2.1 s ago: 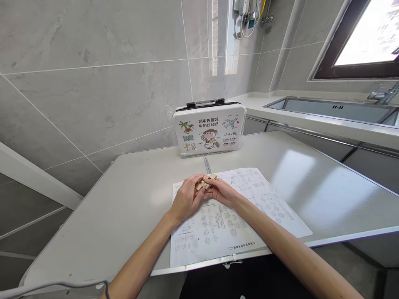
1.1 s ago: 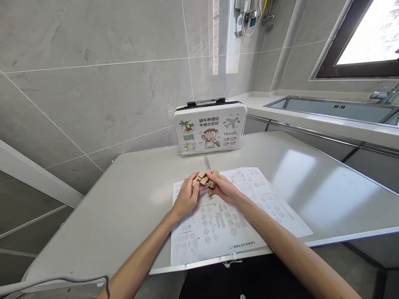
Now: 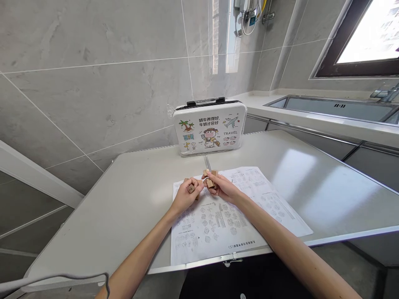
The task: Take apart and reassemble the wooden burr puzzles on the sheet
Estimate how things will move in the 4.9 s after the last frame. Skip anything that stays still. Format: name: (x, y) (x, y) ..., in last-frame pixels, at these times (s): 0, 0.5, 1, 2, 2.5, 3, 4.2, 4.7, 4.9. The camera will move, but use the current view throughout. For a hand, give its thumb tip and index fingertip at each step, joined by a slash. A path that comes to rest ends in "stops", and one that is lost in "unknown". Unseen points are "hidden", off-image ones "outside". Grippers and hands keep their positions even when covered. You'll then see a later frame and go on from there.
chunky wooden burr puzzle: (209, 180) (205, 181) (204, 181) (200, 177) (198, 179) (197, 179) (197, 180) (195, 191) (197, 188)
left hand: (204, 185)/(197, 191) (207, 186)/(208, 193) (208, 187)/(206, 191) (203, 183)/(198, 190) (205, 186)/(203, 190) (203, 182)/(200, 188) (200, 180)/(197, 190) (204, 189)/(206, 191) (204, 191)/(207, 193)
right hand: (208, 171)/(202, 179) (205, 175)/(198, 181) (205, 175)/(199, 182) (207, 172)/(211, 180) (204, 177)/(208, 180) (203, 177)/(206, 178) (199, 186)/(202, 176) (196, 198)/(194, 190) (197, 194)/(196, 189)

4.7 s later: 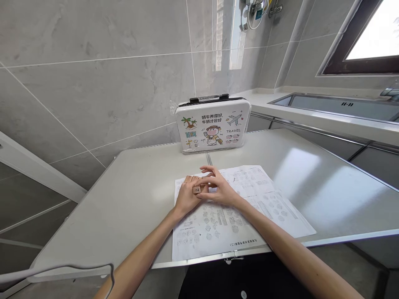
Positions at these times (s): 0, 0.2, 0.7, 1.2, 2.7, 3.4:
chunky wooden burr puzzle: (197, 188) (199, 185) (207, 176) (207, 176) (203, 176) (201, 182)
left hand: (206, 186)/(208, 189) (205, 189)/(209, 190) (205, 182)/(203, 187) (206, 180)/(204, 183) (206, 182)/(202, 175) (210, 188)/(202, 172)
right hand: (198, 195)/(196, 187) (199, 191)/(198, 186) (215, 166)/(213, 169) (212, 168)/(214, 167) (206, 177)/(209, 177) (204, 177)/(210, 180)

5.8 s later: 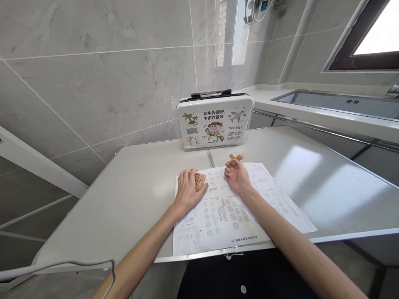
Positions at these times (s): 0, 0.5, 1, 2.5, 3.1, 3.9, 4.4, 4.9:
chunky wooden burr puzzle: (236, 159) (249, 162) stops
pair of flat wooden puzzle slats: (198, 179) (198, 179) (198, 179) (201, 172) (208, 173) (206, 173) (202, 174) (201, 174)
left hand: (206, 184)/(200, 171) (206, 186)/(199, 171) (193, 176)/(194, 173) (197, 171)/(197, 175) (206, 179)/(207, 183) stops
right hand: (233, 157)/(233, 164) (246, 157)/(243, 164) (223, 163)/(226, 168) (203, 179)/(211, 185) (211, 166)/(205, 172) (208, 174)/(205, 165) (205, 179)/(200, 166) (203, 180)/(197, 165)

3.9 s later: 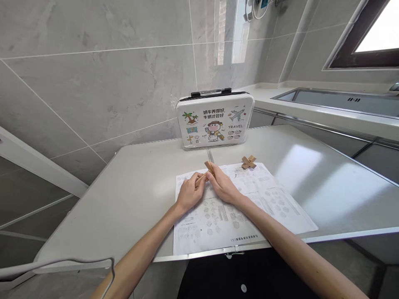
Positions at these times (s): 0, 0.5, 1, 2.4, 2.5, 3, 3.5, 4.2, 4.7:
pair of flat wooden puzzle slats: (206, 172) (202, 173) (201, 174) (193, 167) (192, 167) (192, 166) (192, 166) (193, 166) (197, 169)
flat notched wooden puzzle slat: (200, 184) (200, 184) (200, 184) (200, 184) (200, 184) (199, 187) (201, 184) (211, 170) (209, 168)
left hand: (206, 177)/(206, 183) (204, 179)/(205, 182) (204, 179)/(204, 182) (195, 170)/(193, 176) (193, 169)/(192, 175) (193, 169)/(191, 175) (192, 169)/(192, 175) (194, 169)/(193, 175) (199, 170)/(197, 177)
right hand: (208, 173)/(205, 164) (204, 178)/(199, 166) (203, 179)/(197, 164) (204, 186)/(198, 178) (203, 187)/(198, 178) (201, 188)/(198, 184) (202, 185)/(202, 187) (210, 167)/(209, 168) (211, 166)/(204, 168)

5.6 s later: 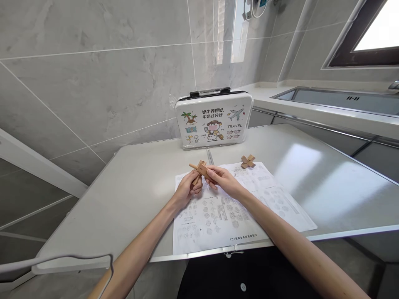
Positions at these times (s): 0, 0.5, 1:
left hand: (200, 172)/(195, 182) (200, 172)/(200, 183) (200, 172)/(203, 181)

